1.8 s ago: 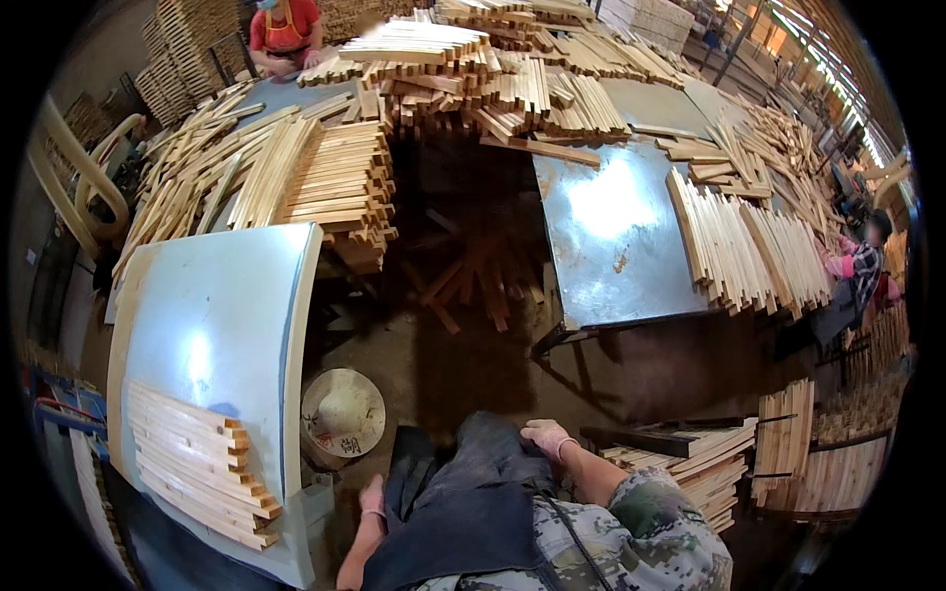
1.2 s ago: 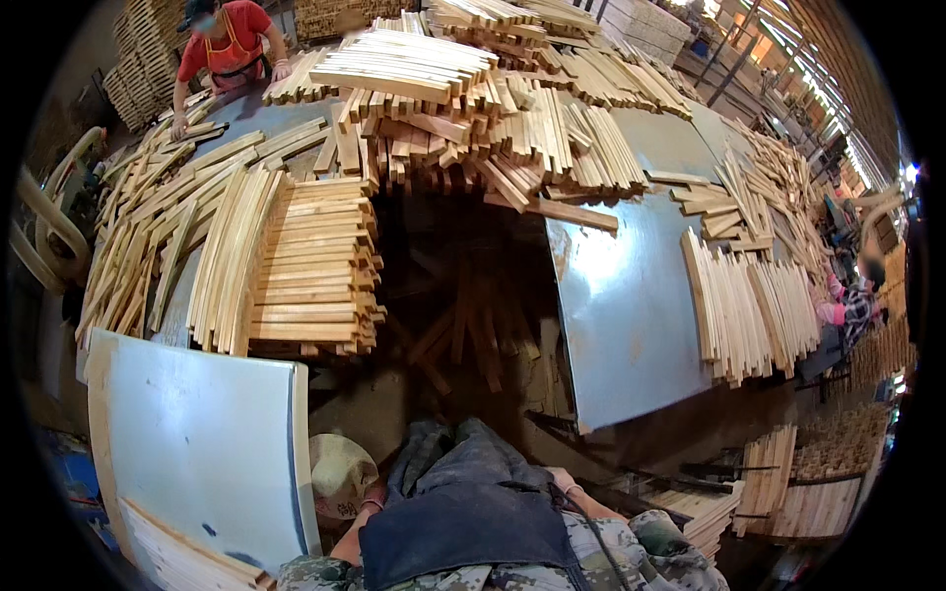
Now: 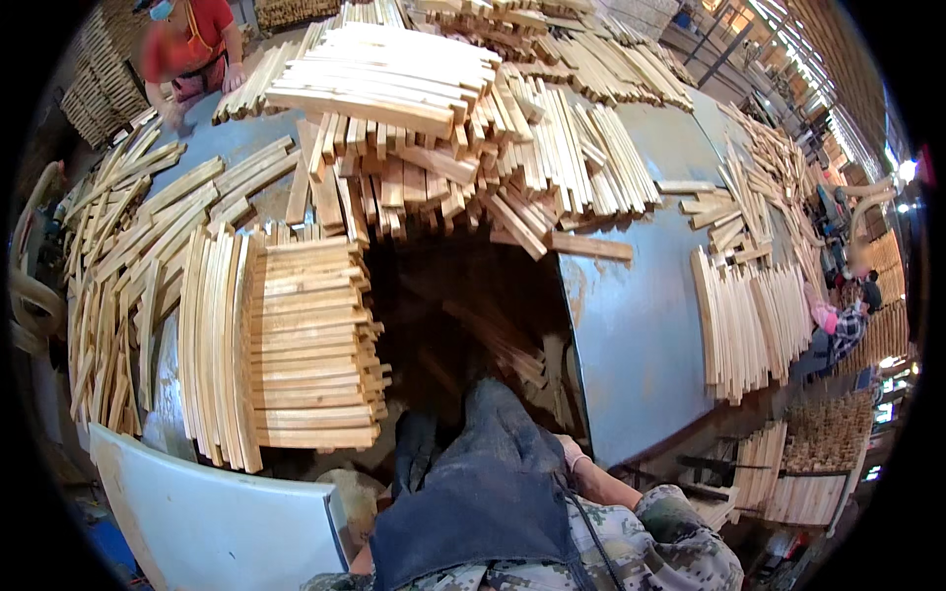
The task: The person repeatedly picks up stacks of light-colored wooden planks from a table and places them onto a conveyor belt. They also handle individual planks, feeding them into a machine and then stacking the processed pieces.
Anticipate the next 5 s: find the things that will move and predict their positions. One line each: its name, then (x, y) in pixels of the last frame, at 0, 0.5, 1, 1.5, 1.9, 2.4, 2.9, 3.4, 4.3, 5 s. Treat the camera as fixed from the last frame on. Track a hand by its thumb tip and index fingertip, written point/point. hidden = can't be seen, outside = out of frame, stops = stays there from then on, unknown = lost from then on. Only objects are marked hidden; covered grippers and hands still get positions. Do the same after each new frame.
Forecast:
bundle of pale wooden strips: (387, 77) (387, 77) (384, 92) (392, 86) (382, 100) (383, 101) (400, 114) (401, 127) (331, 147) (292, 545)
left hand: (378, 469)/(377, 468) (377, 354)/(375, 358) (374, 223)/(368, 237) (378, 121)/(353, 171) (368, 148)/(365, 174) (384, 141)/(379, 155) (397, 170)/(383, 179) (369, 189)/(370, 197) (352, 231)/(322, 237) outside/(341, 586)
right hand: (534, 442)/(529, 443) (534, 149)/(543, 133) (456, 47)/(471, 33) (454, 55)/(464, 59) (461, 72)/(476, 88) (446, 72)/(460, 77) (464, 88)/(474, 97) (457, 99)/(466, 111) (434, 107)/(426, 107) (288, 478)/(285, 466)

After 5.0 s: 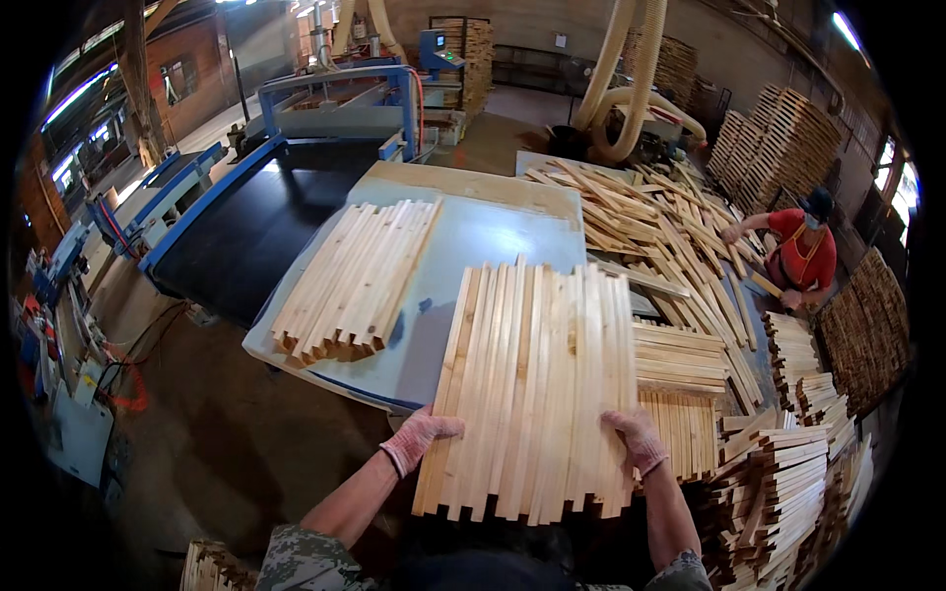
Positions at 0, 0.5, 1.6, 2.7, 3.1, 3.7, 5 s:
bundle of pale wooden strips: (532, 390) (507, 332) (386, 274) (264, 247) (259, 229) stops
small bundle of pale wooden strips: (355, 278) (355, 278) (272, 250) (205, 215) (225, 204) stops
left hand: (462, 424)/(462, 407) (451, 326)/(432, 322) (272, 251)/(257, 245) (201, 251)/(198, 250) (256, 245)/(273, 247) (379, 515)/(393, 516) (714, 463)/(711, 463)
right hand: (606, 416)/(604, 413) (565, 352)/(567, 353) (425, 290)/(443, 283) (246, 255)/(284, 251) (244, 322)/(255, 316) (359, 580)/(353, 579) (713, 587)/outside

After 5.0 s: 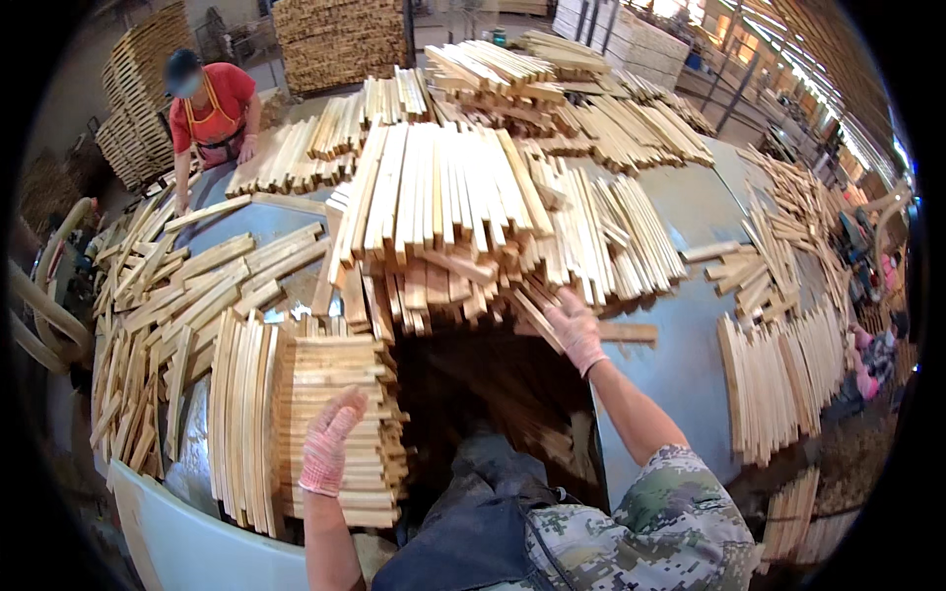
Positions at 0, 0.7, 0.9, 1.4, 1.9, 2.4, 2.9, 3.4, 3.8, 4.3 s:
bundle of uneven pale wooden strips: (439, 189) (443, 185) (439, 193) (440, 184) (437, 187) (389, 216) (272, 444) outside outside hidden
left hand: (352, 408)/(356, 390) (331, 237)/(331, 228) (333, 232)/(326, 227) (376, 209)/(351, 210) (383, 210)/(369, 204) (349, 249)/(320, 231) (275, 504)/(224, 484) outside outside unknown
right hand: (548, 309)/(555, 292) (531, 226)/(535, 231) (523, 194)/(525, 192) (496, 194)/(521, 213) (504, 202)/(519, 212) (489, 211)/(487, 207) (357, 329)/(349, 317) (314, 587)/(311, 559) outside/(281, 563) outside

